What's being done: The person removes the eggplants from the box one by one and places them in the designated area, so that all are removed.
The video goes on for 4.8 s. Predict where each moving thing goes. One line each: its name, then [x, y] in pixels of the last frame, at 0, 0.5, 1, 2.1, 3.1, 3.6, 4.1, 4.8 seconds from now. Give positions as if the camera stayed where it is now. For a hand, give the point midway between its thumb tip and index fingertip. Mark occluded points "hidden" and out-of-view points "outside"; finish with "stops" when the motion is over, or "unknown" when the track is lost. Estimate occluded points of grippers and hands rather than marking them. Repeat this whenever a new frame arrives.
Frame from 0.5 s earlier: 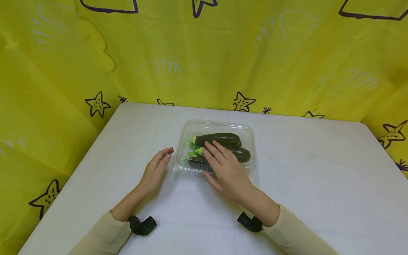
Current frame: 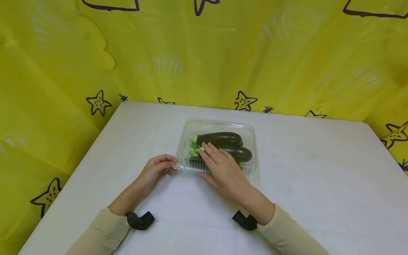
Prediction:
right hand: [203, 164] [201, 163] [187, 160] [181, 156] [182, 153] [183, 153] [186, 159] [226, 161]

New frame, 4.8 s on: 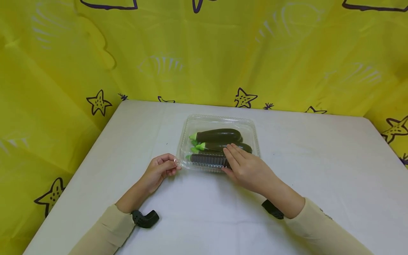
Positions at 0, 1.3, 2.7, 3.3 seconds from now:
left hand: [179, 164] [180, 164] [178, 165] [175, 174]
right hand: [227, 158] [262, 109] [252, 102] [249, 114]

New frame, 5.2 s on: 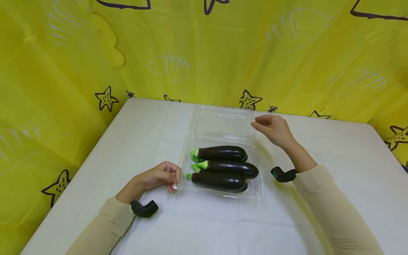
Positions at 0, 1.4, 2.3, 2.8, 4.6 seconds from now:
dark purple eggplant: [221, 152] [221, 152] [255, 131] [277, 143] [271, 164]
right hand: [257, 122] [231, 153] [274, 137] [290, 149] [278, 171]

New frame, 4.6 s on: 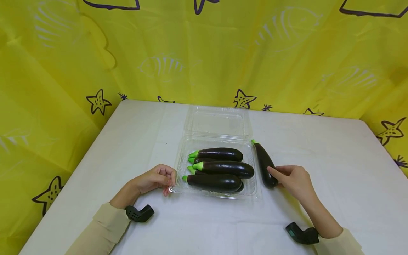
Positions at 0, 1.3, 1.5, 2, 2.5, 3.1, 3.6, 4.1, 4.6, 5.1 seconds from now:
dark purple eggplant: [225, 168] [225, 168] [225, 168] [225, 168] [225, 167] [225, 167] [234, 157] [245, 153] [256, 152] [270, 152]
right hand: [274, 170] [264, 161] [256, 167] [244, 167] [242, 170] [241, 171] [246, 164] [259, 161] [271, 162] [284, 163]

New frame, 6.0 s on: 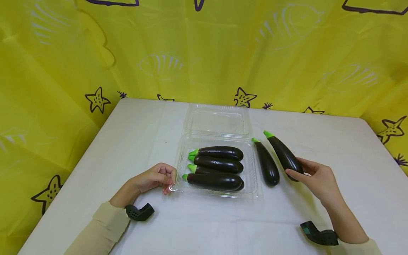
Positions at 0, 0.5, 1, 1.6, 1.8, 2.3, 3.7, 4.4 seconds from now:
right hand: [295, 163] [292, 167] [290, 169] [290, 170] [289, 170] [290, 169] [279, 158] [257, 170]

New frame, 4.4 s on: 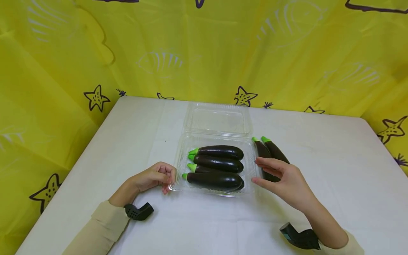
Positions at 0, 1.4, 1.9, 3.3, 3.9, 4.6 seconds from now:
dark purple eggplant: [213, 179] [214, 179] [213, 180] [260, 152] [292, 145] [300, 152]
right hand: [257, 170] [224, 179] [224, 181] [275, 156] [308, 151] [315, 158]

